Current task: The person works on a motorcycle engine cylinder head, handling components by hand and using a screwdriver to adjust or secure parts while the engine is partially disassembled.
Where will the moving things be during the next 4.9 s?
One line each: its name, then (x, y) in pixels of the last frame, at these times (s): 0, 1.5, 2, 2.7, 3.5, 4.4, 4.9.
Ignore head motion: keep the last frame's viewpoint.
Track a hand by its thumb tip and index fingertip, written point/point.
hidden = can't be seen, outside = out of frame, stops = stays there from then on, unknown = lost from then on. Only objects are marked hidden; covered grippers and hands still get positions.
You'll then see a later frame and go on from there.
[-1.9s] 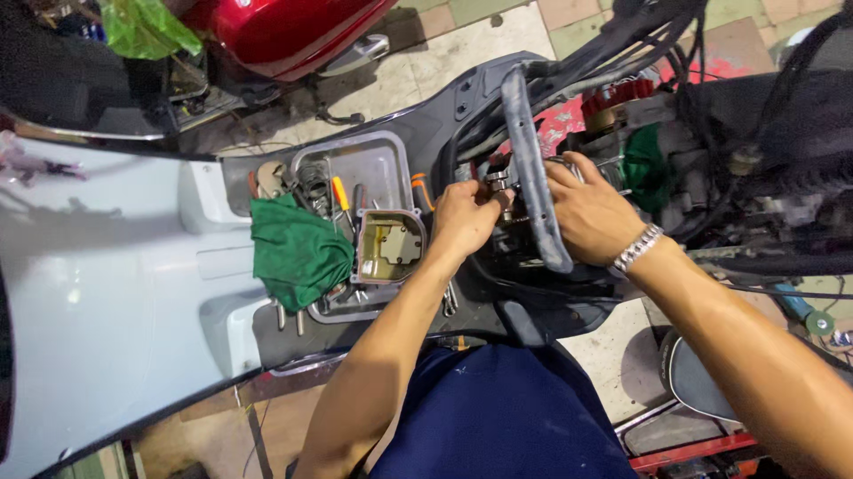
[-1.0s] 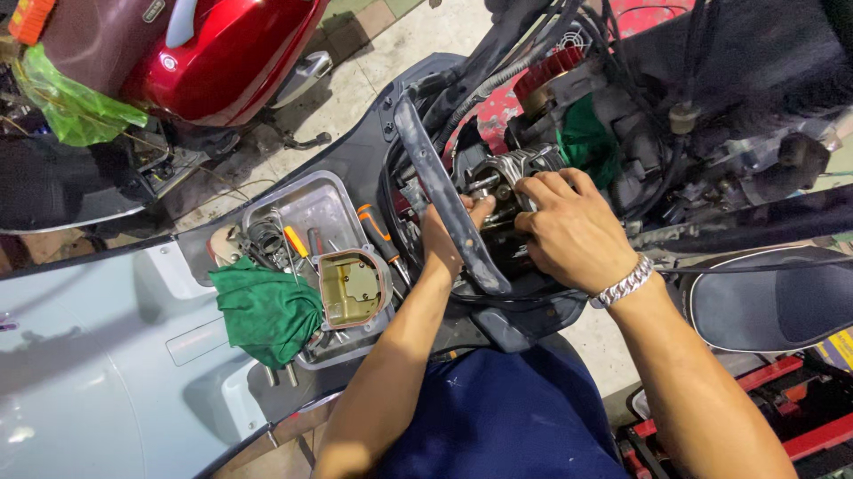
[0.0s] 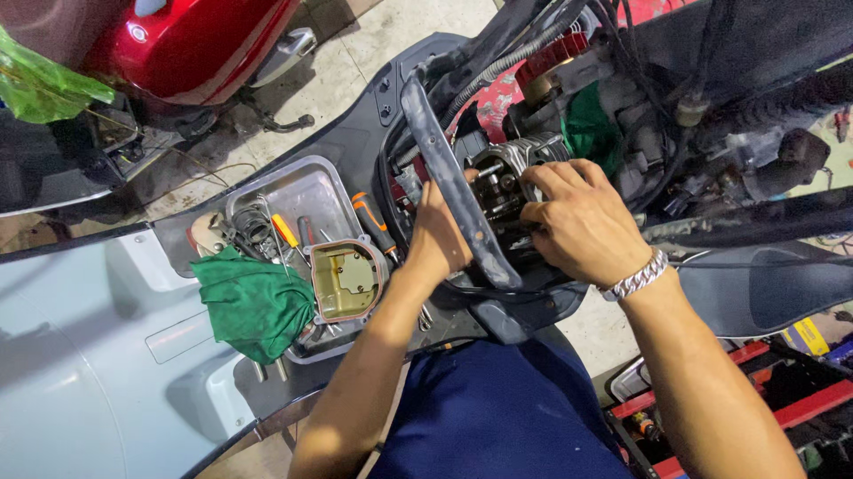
camshaft with chain sprocket: (496, 194) (497, 168) (506, 164) (504, 168) hidden hidden (496, 183)
left hand: (474, 221)/(468, 178) (488, 196)/(495, 146) (491, 198)/(489, 149) (498, 193)/(483, 169) (471, 199)/(471, 182) unknown
right hand: (538, 239)/(527, 224) (547, 173)/(538, 162) (570, 155)/(568, 152) (532, 173)/(526, 166) (511, 203)/(503, 194) (560, 205)/(549, 185) (556, 207)/(549, 187)

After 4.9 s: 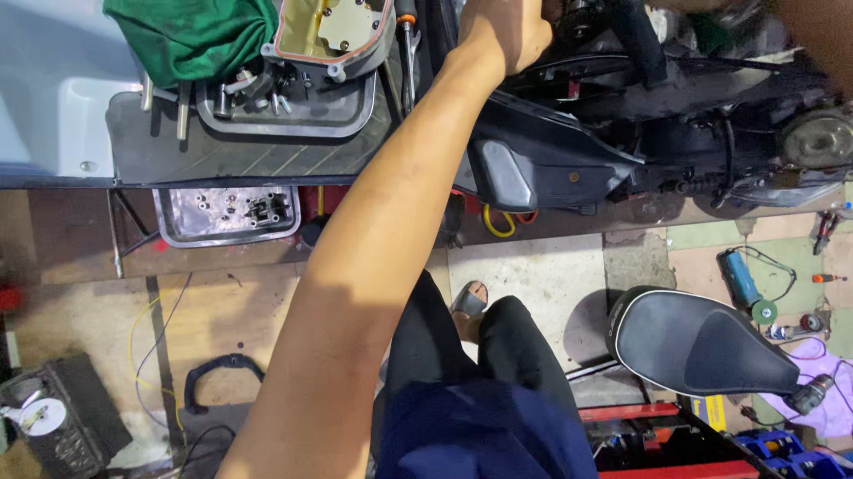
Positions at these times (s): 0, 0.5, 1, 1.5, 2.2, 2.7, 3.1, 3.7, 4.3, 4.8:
camshaft with chain sprocket: (581, 19) (593, 1) outside outside outside outside (584, 4) outside outside outside
left hand: (541, 21)/(547, 8) (561, 21)/(555, 6) (552, 14)/outside (564, 14)/outside (550, 10)/outside (548, 23)/(558, 5) (545, 29)/(550, 15) (537, 39)/(533, 21) (540, 33)/(540, 19) (552, 27)/(547, 20)

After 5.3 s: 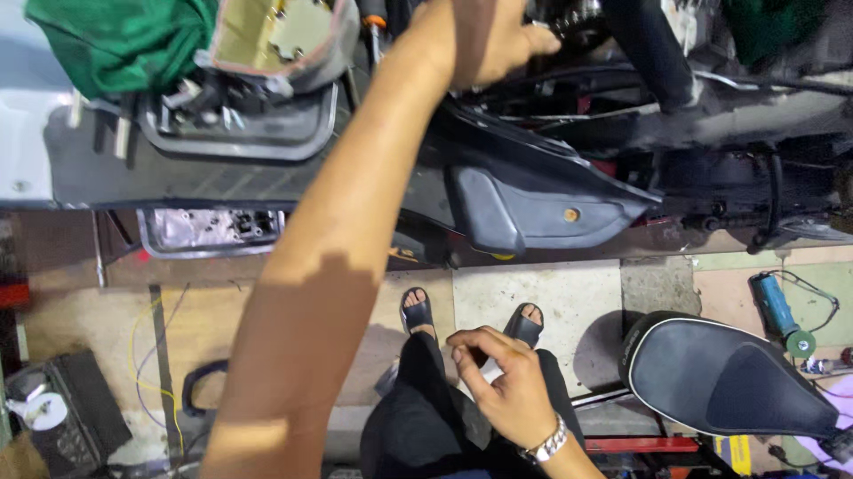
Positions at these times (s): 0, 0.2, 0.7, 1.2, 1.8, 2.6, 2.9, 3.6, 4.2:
camshaft with chain sprocket: (553, 5) (541, 8) (510, 17) (548, 28) (533, 27) (531, 46) (535, 48) (518, 54) (532, 47)
right hand: (459, 354)/(456, 346) (475, 378)/(470, 367) (457, 349)/(453, 294) (434, 110)/(536, 70) (458, 96)/(525, 78) (432, 73)/(525, 77) (431, 59)/(538, 85) (422, 52)/(531, 79) (406, 38)/(534, 83)

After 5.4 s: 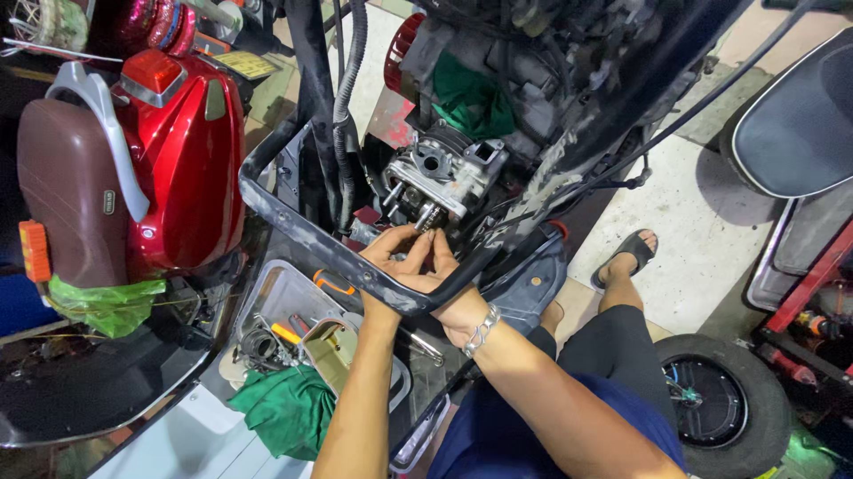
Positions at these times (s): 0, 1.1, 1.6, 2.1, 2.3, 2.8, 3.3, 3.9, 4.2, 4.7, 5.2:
camshaft with chain sprocket: (418, 221) hidden (386, 183) (374, 188) (370, 190) (386, 217) (378, 221) (381, 216) (373, 215) hidden hidden
left hand: (427, 237)/(416, 228) (382, 228)/(375, 219) (389, 222)/(381, 209) (384, 229)/(363, 222) (385, 231)/(370, 232) (406, 244)/(389, 242) (400, 243)/(377, 229) (411, 240)/(409, 243) (407, 236)/(394, 231) (378, 282)/(365, 274) (251, 357)/(248, 352)

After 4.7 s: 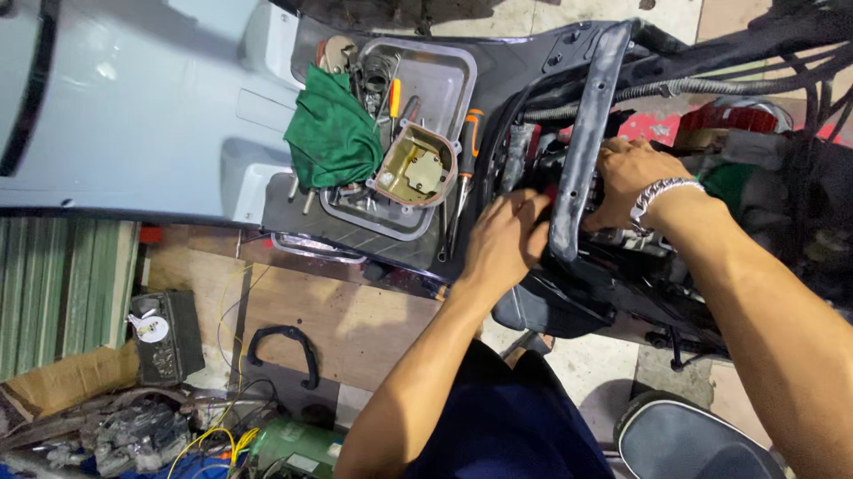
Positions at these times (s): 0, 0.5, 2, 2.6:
yellow-handled screwdriver: (395, 109) (388, 111) (523, 246) (495, 220)
left hand: (543, 227)/(543, 208) (376, 94)/(379, 88) (527, 250)/(520, 233) (491, 220)/(475, 199)

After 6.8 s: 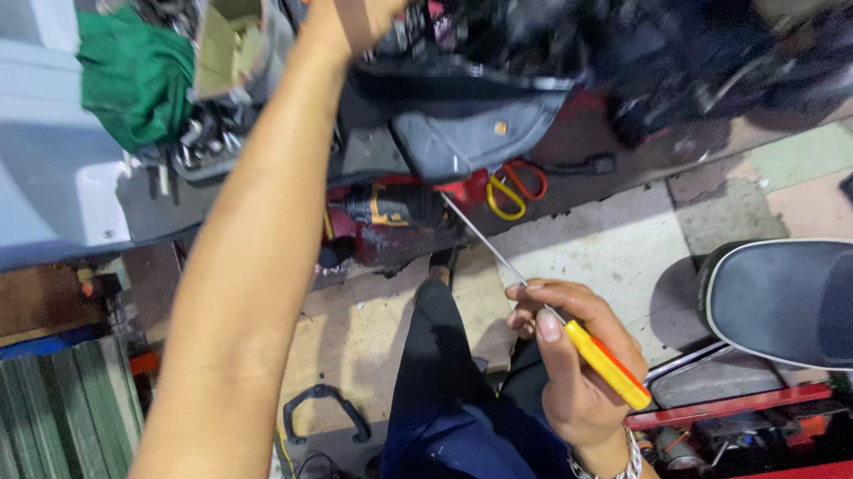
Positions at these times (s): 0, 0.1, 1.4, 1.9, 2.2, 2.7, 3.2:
yellow-handled screwdriver: (564, 323) (558, 320) (161, 111) (211, 180) (242, 143) (239, 107) (239, 107)
metal valve cover: (237, 47) (237, 47) (237, 47) outside outside (232, 28) outside
right hand: (550, 314)/(536, 291) (545, 313)/(533, 291) (176, 87)/outside outside outside (262, 87)/outside (231, 171)/(241, 165)

